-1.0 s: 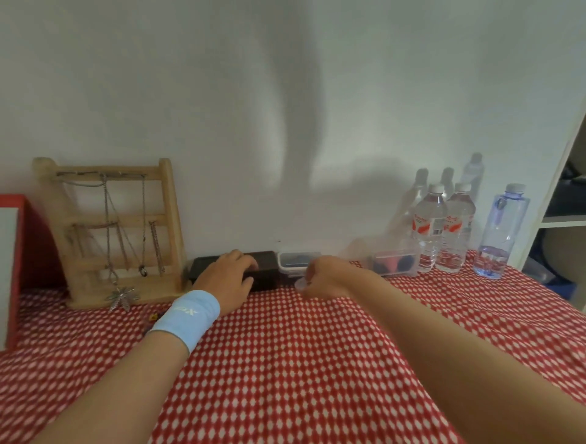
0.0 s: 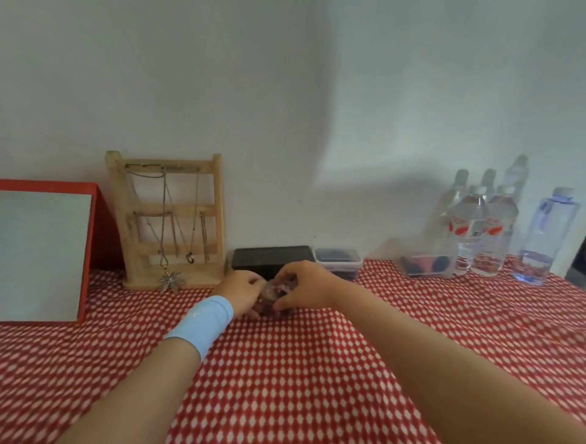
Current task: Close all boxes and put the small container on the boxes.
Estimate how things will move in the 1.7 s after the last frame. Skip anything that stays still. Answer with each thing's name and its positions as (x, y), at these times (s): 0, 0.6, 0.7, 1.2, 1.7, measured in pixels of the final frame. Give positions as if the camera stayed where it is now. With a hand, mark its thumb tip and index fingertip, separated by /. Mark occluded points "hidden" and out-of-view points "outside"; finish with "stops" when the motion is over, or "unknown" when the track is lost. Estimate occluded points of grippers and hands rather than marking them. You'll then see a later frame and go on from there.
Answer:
small clear container: (268, 306) (299, 307) (299, 307) (304, 300) (335, 250)
small clear lid: (276, 290) (300, 290) (299, 291) (303, 288) (334, 244)
left hand: (261, 278)/(268, 286) (297, 291)/(299, 290) (298, 293)/(298, 291) (299, 292)/(298, 282) (293, 271)/(295, 249)
right hand: (274, 306)/(272, 282) (298, 292)/(296, 283) (301, 295)/(297, 282) (299, 314)/(296, 290) (325, 253)/(333, 236)

